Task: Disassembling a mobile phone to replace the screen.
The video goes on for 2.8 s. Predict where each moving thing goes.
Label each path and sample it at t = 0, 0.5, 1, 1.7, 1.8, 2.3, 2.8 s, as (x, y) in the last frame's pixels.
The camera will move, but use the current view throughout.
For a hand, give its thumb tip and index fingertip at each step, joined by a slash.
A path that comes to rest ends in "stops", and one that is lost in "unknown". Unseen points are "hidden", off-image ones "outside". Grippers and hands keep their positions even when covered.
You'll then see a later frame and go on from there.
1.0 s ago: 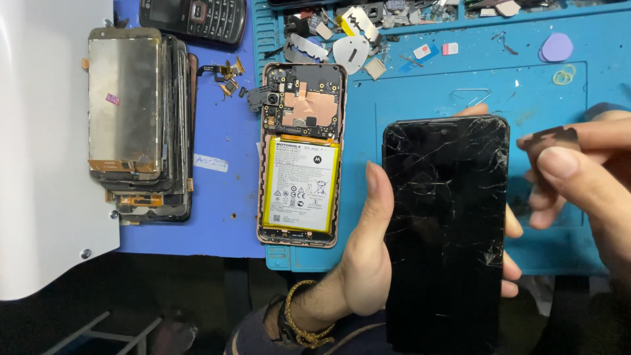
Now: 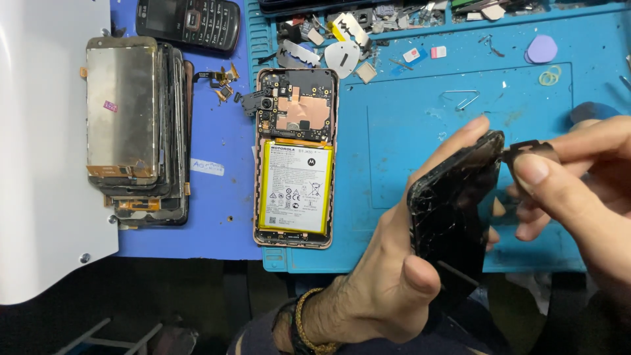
black smartphone with cracked screen: (454, 229) (452, 228) (447, 239) (433, 238) (438, 237) (435, 233) (430, 237)
thin metal razor blade: (530, 157) (529, 156) (535, 165) (525, 149) (523, 150) (520, 183) (495, 165)
left hand: (411, 270)/(467, 133) (407, 250)/(460, 146) (370, 201)/(466, 139) (355, 174)/(454, 127) (363, 181)/(456, 127) (347, 177)/(440, 149) (346, 164)/(452, 131)
right hand: (531, 164)/(537, 156) (533, 160)/(542, 156) (540, 161)/(547, 168) (522, 157)/(524, 144) (512, 166)/(497, 150) (520, 195)/(525, 165) (535, 193)/(500, 151)

